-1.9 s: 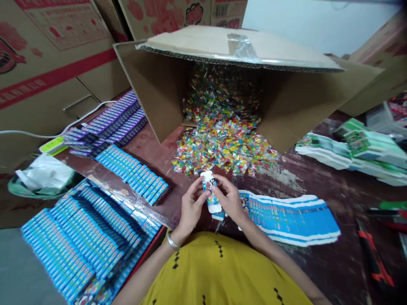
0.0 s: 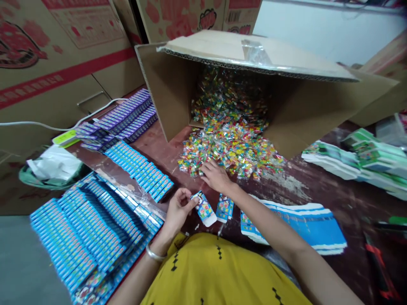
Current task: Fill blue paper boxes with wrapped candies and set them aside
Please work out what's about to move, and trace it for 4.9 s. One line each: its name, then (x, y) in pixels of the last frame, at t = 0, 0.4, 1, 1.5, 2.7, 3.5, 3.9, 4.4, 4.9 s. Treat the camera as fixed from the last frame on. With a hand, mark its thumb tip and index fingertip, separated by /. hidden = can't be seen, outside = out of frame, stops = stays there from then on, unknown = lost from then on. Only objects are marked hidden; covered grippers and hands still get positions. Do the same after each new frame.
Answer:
small blue paper box: (203, 208) (204, 191) (214, 189) (217, 193) (210, 196) (169, 193) stops
small blue paper box: (224, 207) (224, 207) (224, 207) (224, 207) (224, 207) (224, 207) (228, 201) (200, 197) (188, 203)
wrapped candy: hidden (218, 163) (215, 174) hidden hidden hidden hidden hidden hidden
left hand: (199, 199)/(191, 197) (201, 198)/(200, 194) (213, 196)/(214, 191) (217, 197)/(213, 183) (210, 195)/(206, 185) (196, 201)/(190, 191) (227, 215)/(221, 193) (222, 198)/(222, 183) (217, 193)/(219, 190)
right hand: (202, 177)/(200, 173) (221, 162)/(218, 163) (214, 181)/(212, 183) (220, 184)/(218, 186) (212, 217)/(209, 184) (235, 185)/(232, 185) (228, 186)/(233, 188) (224, 194)/(222, 182) (229, 191)/(231, 181)

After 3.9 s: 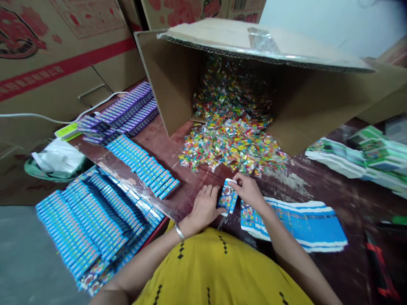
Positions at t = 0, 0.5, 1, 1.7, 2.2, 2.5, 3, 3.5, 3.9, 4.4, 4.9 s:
small blue paper box: (228, 197) (203, 190) (196, 194) (211, 204) (210, 203) (219, 201) (220, 201) (209, 191) (213, 185) (218, 188) (217, 184)
left hand: (227, 210)/(221, 189) (222, 193)/(223, 179) (218, 188)/(220, 186) (227, 199)/(224, 185) (226, 200)/(219, 182) (226, 201)/(221, 182) (223, 197)/(219, 189) (209, 196)/(205, 187) (212, 194)/(211, 188) (221, 197)/(215, 193) (219, 191)/(213, 173)
right hand: (229, 182)/(234, 184) (225, 189)/(222, 177) (230, 187)/(232, 176) (229, 186)/(230, 186) (224, 186)/(227, 186) (225, 183)/(229, 187) (225, 191)/(222, 191) (215, 168)/(214, 169) (231, 166)/(232, 168) (227, 169)/(227, 172) (222, 180)/(220, 173)

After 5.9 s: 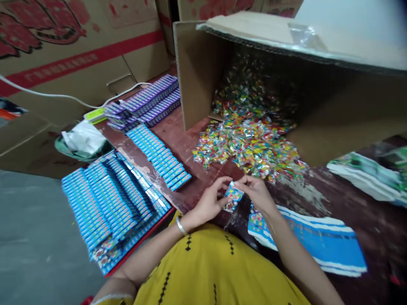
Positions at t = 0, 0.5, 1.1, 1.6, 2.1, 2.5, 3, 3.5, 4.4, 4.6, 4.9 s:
small blue paper box: (233, 197) (233, 200) (228, 196) (189, 184) (184, 185) stops
small blue paper box: hidden hidden hidden hidden (259, 214) (260, 211) (243, 200) (241, 191) (236, 200) stops
left hand: (232, 200)/(233, 182) (236, 201)/(236, 184) (232, 194)/(227, 185) (191, 186)/(189, 182) (254, 230)/(250, 200) (257, 222)/(252, 197) (248, 198)/(249, 184) (239, 193)/(241, 189) (234, 197)/(230, 185) (233, 198)/(227, 185) (235, 200)/(232, 185)
right hand: (235, 183)/(238, 187) (238, 185)/(241, 191) (226, 208)/(228, 181) (232, 195)/(237, 172) (263, 195)/(257, 193) (265, 194)/(264, 197) (254, 192)/(248, 180) (246, 192)/(247, 190) (241, 188)/(244, 188) (236, 189)/(241, 190) (239, 186)/(241, 189)

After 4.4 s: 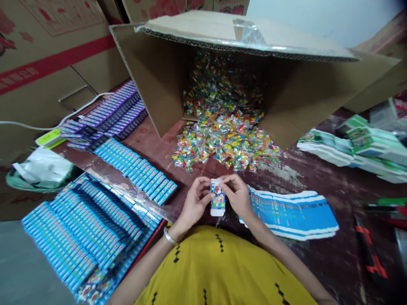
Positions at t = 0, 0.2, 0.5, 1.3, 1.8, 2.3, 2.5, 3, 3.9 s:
small blue paper box: (218, 197) (217, 200) (218, 199) (183, 187) (194, 180) (208, 183) (208, 179) (215, 192) (207, 191)
wrapped candy: hidden hidden hidden hidden (218, 157) (210, 167) hidden hidden hidden
left hand: (216, 195)/(211, 184) (216, 196)/(209, 185) (217, 198)/(213, 184) (173, 188)/(162, 181) (193, 188)/(193, 180) (209, 191)/(209, 180) (210, 187)/(200, 167) (215, 191)/(204, 179) (208, 190)/(204, 178)
right hand: (222, 185)/(225, 184) (217, 187)/(222, 186) (219, 183)/(223, 186) (192, 176)/(192, 170) (222, 154)/(219, 156) (211, 172)/(208, 174) (217, 175)/(212, 165) (217, 179)/(221, 174) (209, 210)/(207, 176)

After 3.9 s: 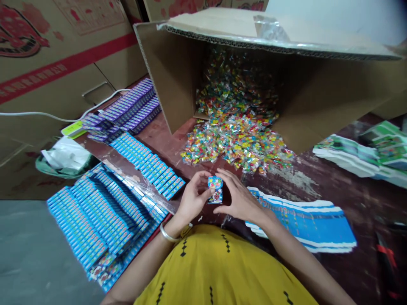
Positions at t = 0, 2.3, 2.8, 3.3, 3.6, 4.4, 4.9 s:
small blue paper box: (215, 191) (181, 194) (181, 194) (181, 194) (180, 193) stops
row of filled blue boxes: (148, 164) (136, 168) (134, 173) (138, 172) (148, 171) (150, 169) (146, 168)
left hand: (217, 190)/(213, 178) (129, 180)/(126, 170) (128, 186)/(122, 176) (107, 146)/(107, 142) (122, 138)/(121, 141) (120, 138)/(117, 135) (163, 211)/(157, 214)
right hand: (217, 210)/(217, 175) (166, 152)/(158, 146) (170, 158)/(165, 149) (182, 197)/(186, 207) (179, 191)/(182, 200) (175, 191)/(179, 196) (184, 190)/(190, 178)

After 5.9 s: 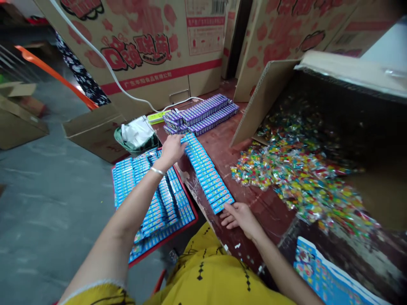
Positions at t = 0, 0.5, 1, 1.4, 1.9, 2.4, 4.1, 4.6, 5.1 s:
small blue paper box: (218, 197) (218, 196) (213, 203) (169, 209) (137, 220) stops
small blue paper box: (221, 202) (220, 200) (216, 207) (171, 215) (138, 226) stops
small blue paper box: (223, 207) (223, 205) (219, 212) (177, 219) (143, 230) (141, 233) stops
row of filled blue boxes: (206, 171) (206, 172) (202, 176) (158, 181) (131, 196) stops
left hand: (186, 144)/(184, 140) (194, 138)/(188, 137) (188, 137)/(182, 136) (143, 140)/(137, 139) (124, 160)/(121, 159) (131, 161)/(130, 159) (129, 157)/(131, 155) (130, 155)/(134, 158) (132, 157)/(133, 162)
right hand: (224, 204)/(224, 213) (222, 202)/(223, 207) (218, 209)/(216, 212) (173, 218)/(174, 220) (134, 230)/(139, 233) (133, 226)/(138, 231) (134, 230)/(138, 233) stops

